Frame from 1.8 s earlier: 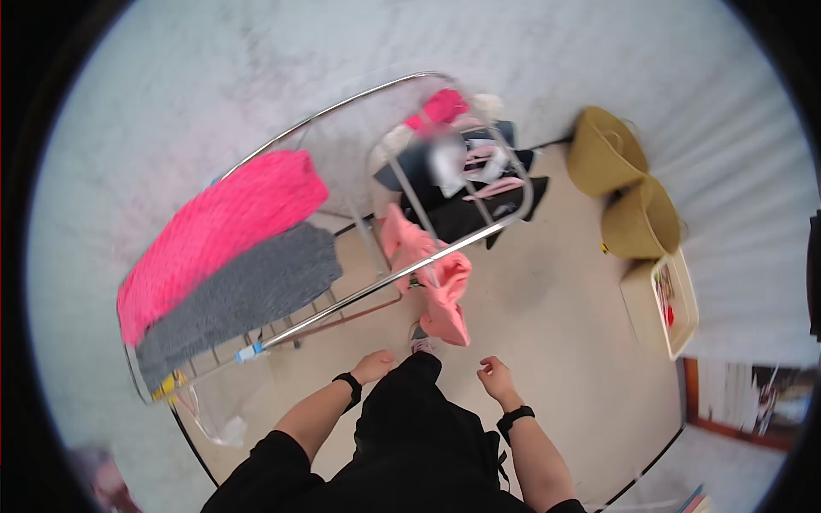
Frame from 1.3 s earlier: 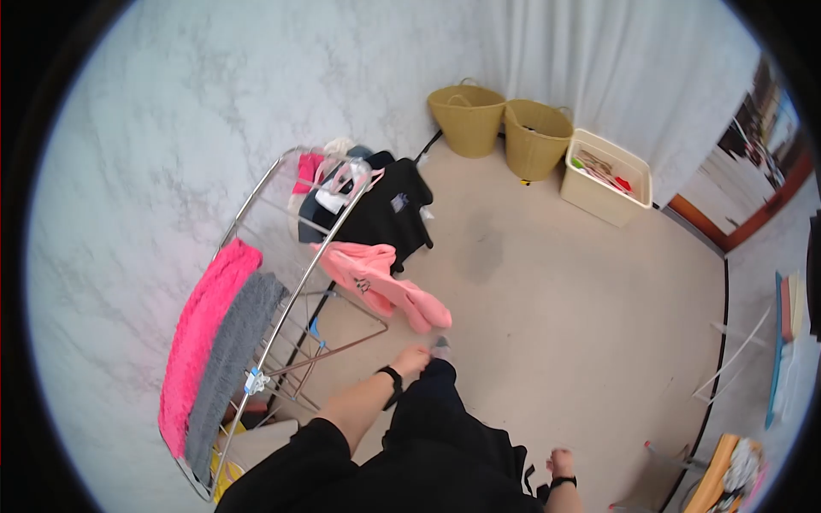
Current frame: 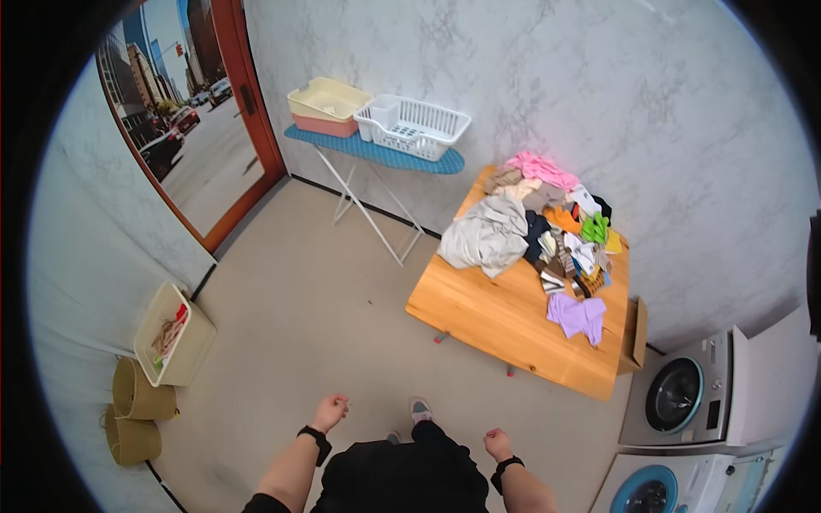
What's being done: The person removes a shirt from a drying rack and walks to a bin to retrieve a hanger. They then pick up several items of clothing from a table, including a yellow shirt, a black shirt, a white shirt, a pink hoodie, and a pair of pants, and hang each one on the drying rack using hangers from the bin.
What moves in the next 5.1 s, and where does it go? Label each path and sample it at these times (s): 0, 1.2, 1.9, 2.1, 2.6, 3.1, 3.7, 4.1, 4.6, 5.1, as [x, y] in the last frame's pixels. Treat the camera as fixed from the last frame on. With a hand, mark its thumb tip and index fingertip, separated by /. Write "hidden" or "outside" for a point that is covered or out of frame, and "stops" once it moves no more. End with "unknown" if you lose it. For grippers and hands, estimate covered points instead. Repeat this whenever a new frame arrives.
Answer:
pink plastic hanger: hidden [167, 346] [167, 346] [167, 346] [167, 354] [143, 386] [132, 386] [137, 395] [223, 421] [340, 382]
left hand: [344, 402]/[348, 400] [213, 440]/[216, 438] [147, 382]/[149, 382] [156, 368]/[158, 366] [149, 372]/[149, 368] [144, 385]/[145, 383] [136, 392]/[138, 400] [133, 395]/[135, 407] [232, 390]/[247, 401] [343, 324]/[355, 322]
right hand: [486, 437]/[487, 434] [219, 325]/[222, 325] [160, 331]/[162, 332] [164, 346]/[165, 347] [171, 361]/[171, 358] [138, 373]/[136, 372] [122, 370]/[119, 377] [125, 373]/[128, 387] [196, 430]/[203, 445] [334, 424]/[347, 423]

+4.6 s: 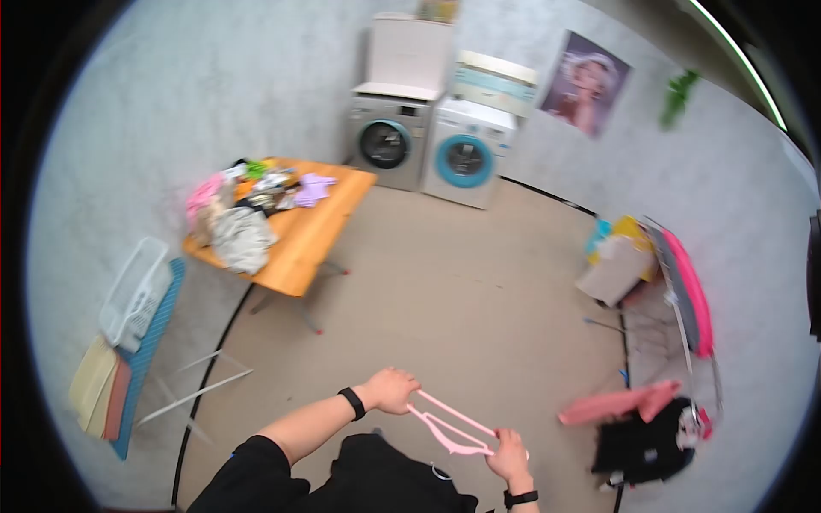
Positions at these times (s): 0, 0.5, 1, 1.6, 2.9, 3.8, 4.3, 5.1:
pink plastic hanger: [453, 426] [364, 311] [346, 255] [326, 241] [339, 178] stops
light gray pants: [242, 239] [242, 239] [242, 239] [240, 235] [304, 224] [346, 299] [301, 303] [369, 358]
left hand: [410, 409]/[413, 393] [315, 307]/[313, 298] [296, 252]/[291, 240] [262, 238]/[256, 233] [307, 206]/[301, 213] [397, 323]/[399, 354] [350, 357]/[348, 383] [450, 401]/[435, 398]
right hand: [485, 450]/[496, 436] [400, 298]/[396, 289] [378, 241]/[380, 239] [342, 209]/[340, 209] [268, 193]/[261, 195] [260, 256]/[254, 261] [217, 254]/[220, 256] [246, 347]/[267, 342]

